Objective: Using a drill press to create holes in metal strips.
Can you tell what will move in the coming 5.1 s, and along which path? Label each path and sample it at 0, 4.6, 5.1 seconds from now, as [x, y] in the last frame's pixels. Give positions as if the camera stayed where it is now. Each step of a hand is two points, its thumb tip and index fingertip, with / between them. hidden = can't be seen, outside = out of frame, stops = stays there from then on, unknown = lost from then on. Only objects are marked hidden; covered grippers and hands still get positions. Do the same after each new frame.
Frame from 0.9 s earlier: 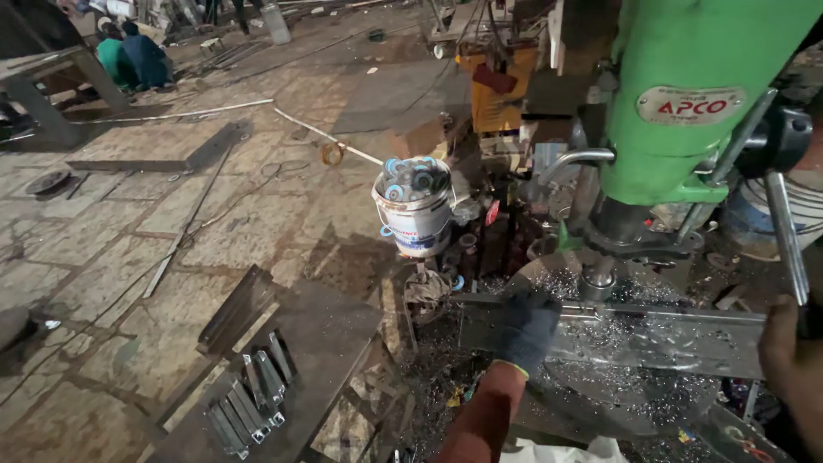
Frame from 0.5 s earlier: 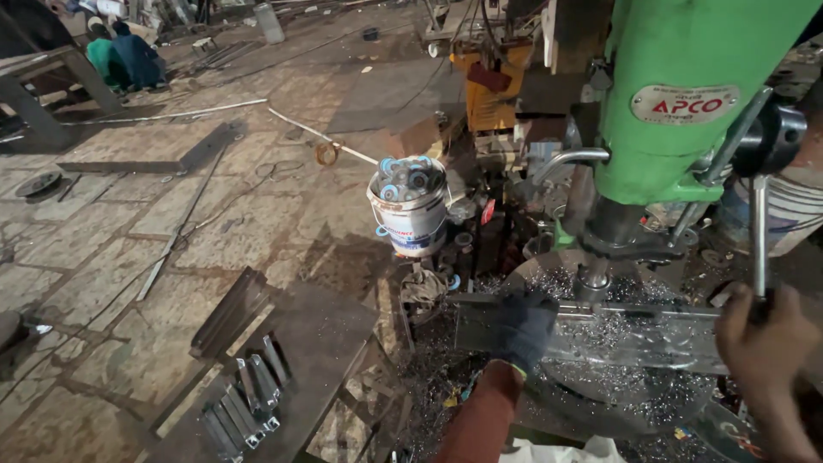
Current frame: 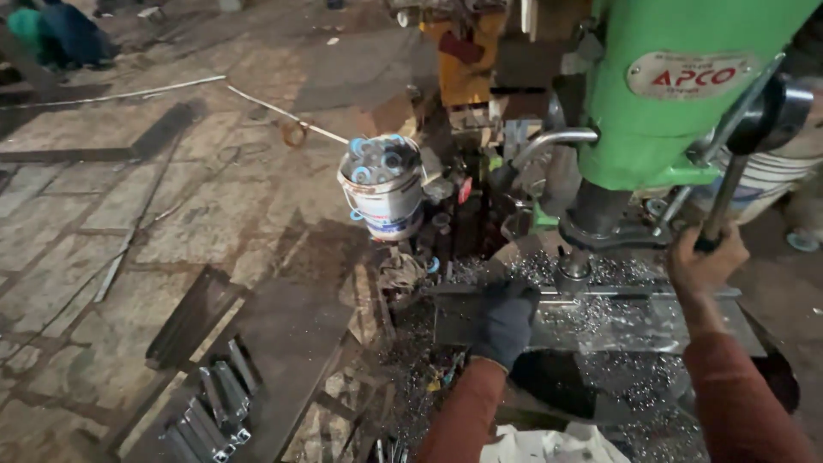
left hand: [530, 308]/[536, 301] outside [170, 439]/[156, 447]

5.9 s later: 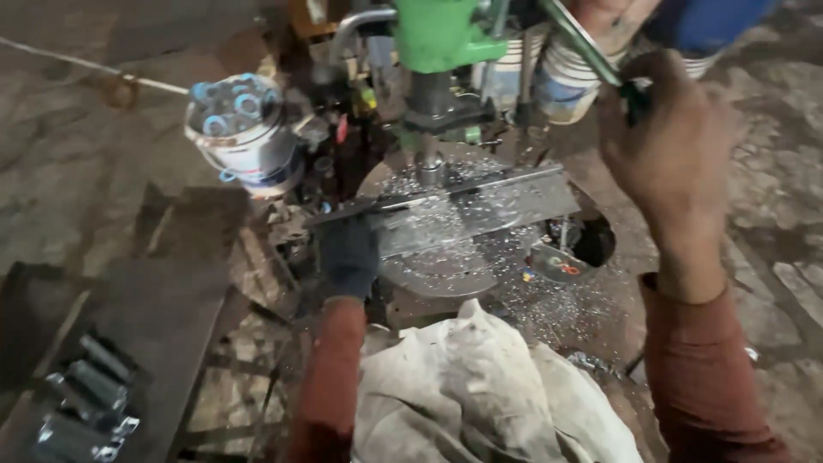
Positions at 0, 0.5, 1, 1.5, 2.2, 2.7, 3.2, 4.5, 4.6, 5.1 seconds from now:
drill press feed lever: [589, 54] [573, 65] [575, 67] [573, 72] [572, 91] [567, 97] [549, 107] [529, 79] [530, 74] [558, 108]
short square metal tube: [358, 213] [418, 204] [421, 202] [423, 200] [424, 201] [424, 206] stops
left hand: [382, 232]/[374, 218] [406, 208]/[405, 208] [405, 209]/[409, 202] [409, 208]/[412, 201] [412, 209]/[412, 208] [412, 215]/[412, 213] [407, 219]/[410, 213] [410, 222]/[410, 216] [411, 224]/[412, 217] [403, 224]/[406, 215]
right hand: [613, 89]/[629, 79] [594, 117]/[603, 103] [582, 121]/[602, 132] [581, 126]/[597, 125] [575, 136]/[583, 138] [572, 144]/[577, 149] [545, 145]/[553, 157] [514, 83]/[519, 76] [510, 76]/[518, 67] [553, 151]/[566, 152]

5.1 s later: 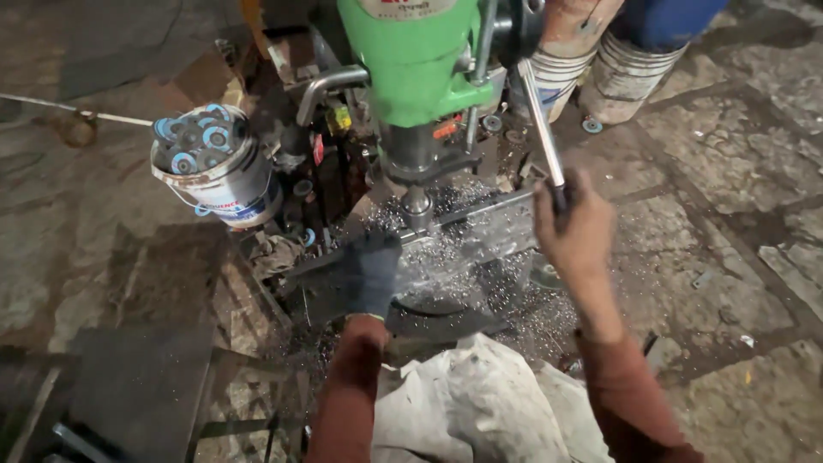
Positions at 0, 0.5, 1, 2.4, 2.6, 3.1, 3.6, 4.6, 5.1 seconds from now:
drill press feed lever: [544, 135] [591, 96] [598, 97] [590, 104] [591, 101] [582, 119] [578, 122] [566, 137] [558, 141]
left hand: [385, 254]/[389, 243] [394, 258]/[384, 244] [373, 250]/[369, 246] [394, 250]/[390, 246] [394, 257]/[397, 248] stops
right hand: [542, 181]/[556, 181] [616, 130]/[634, 117] [624, 129]/[639, 118] [622, 144]/[636, 144] [629, 137]/[657, 165] [600, 171]/[624, 203] [591, 175]/[616, 185] [577, 193]/[584, 195] [564, 189]/[570, 190]

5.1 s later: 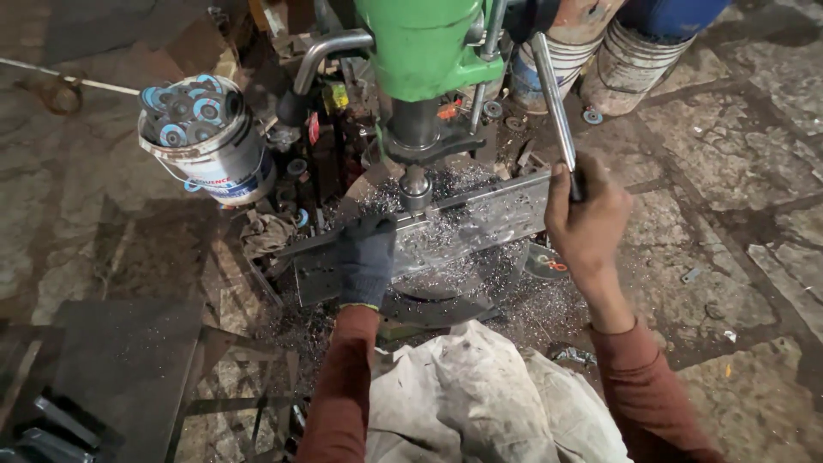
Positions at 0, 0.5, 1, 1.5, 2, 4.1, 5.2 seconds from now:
drill press feed lever: [557, 113] [520, 92] [516, 91] [512, 81] [573, 100] hidden [597, 98]
short square metal tube: hidden hidden hidden hidden hidden [236, 328] [409, 232]
left hand: [389, 233]/[391, 225] [380, 242]/[381, 229] [383, 245]/[384, 232] [387, 245]/[390, 229] [392, 249]/[382, 227] [232, 338]/[212, 316] [400, 240]/[398, 231]
right hand: [560, 162]/[566, 164] [504, 122]/[506, 119] [499, 117]/[513, 103] [489, 83]/[493, 76] [596, 154]/[611, 143] unknown

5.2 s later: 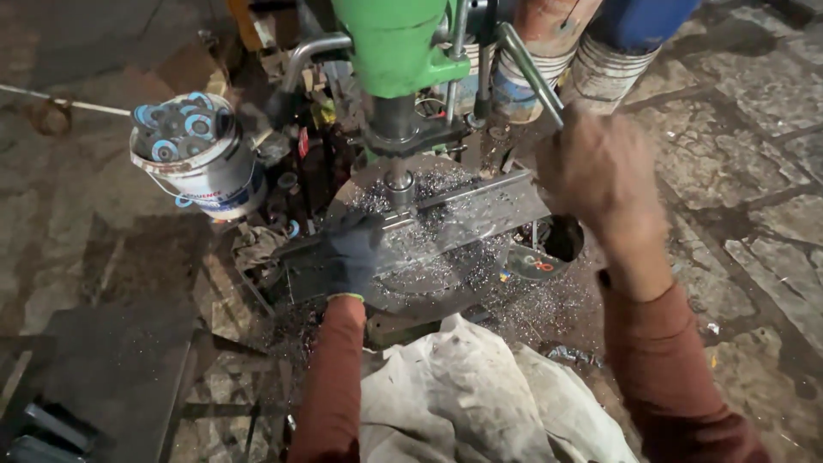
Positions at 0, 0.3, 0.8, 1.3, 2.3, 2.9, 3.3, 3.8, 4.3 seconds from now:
drill press feed lever: [536, 80] [532, 90] [536, 91] [533, 91] [529, 109] [522, 116] [495, 101] [496, 97] [493, 94]
left hand: [379, 231]/[378, 222] [383, 232]/[382, 222] [382, 231]/[379, 222] [384, 231]/[381, 222] [384, 236]/[381, 226] [379, 238]/[380, 232] [377, 243]/[381, 228] [377, 250]/[383, 230] [383, 251]/[383, 225]
right hand: [559, 133]/[576, 118] [541, 151]/[560, 152] [544, 151]/[563, 160] [542, 156]/[560, 164] [540, 166]/[549, 173] [520, 160]/[525, 165] [485, 129]/[485, 126] [481, 118]/[488, 111] [476, 98]/[480, 92]

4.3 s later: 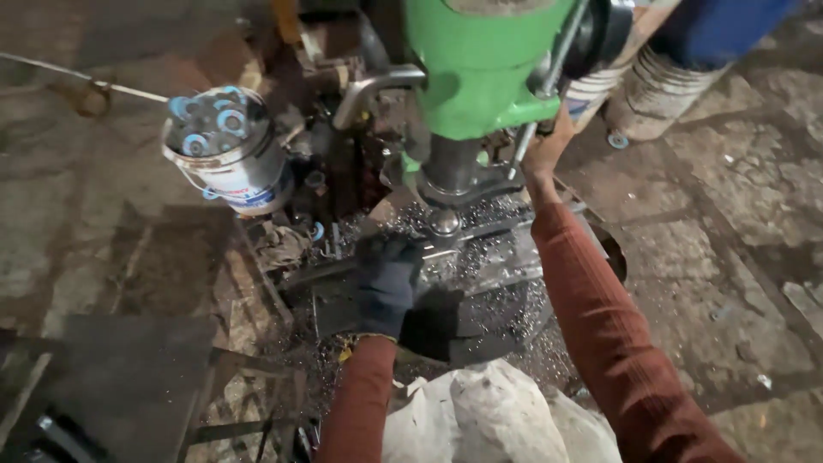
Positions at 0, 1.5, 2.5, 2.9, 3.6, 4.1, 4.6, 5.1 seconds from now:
drill press feed lever: [556, 108] [699, 129] [686, 139] [669, 131] [643, 135] [638, 150] [632, 151] [625, 153]
short square metal tube: [430, 251] [379, 280] [426, 249] [433, 245] stops
left hand: [418, 269]/[420, 242] [395, 300]/[399, 284] [423, 266]/[415, 256] [424, 254]/[420, 246] [431, 258]/[421, 245] stops
right hand: [536, 111]/[541, 104] [716, 170]/[740, 151] [703, 180]/[729, 172] [703, 197]/[696, 178] [647, 204]/[669, 227] [643, 213]/[653, 217] [639, 211]/[642, 221] [619, 208]/[634, 225]

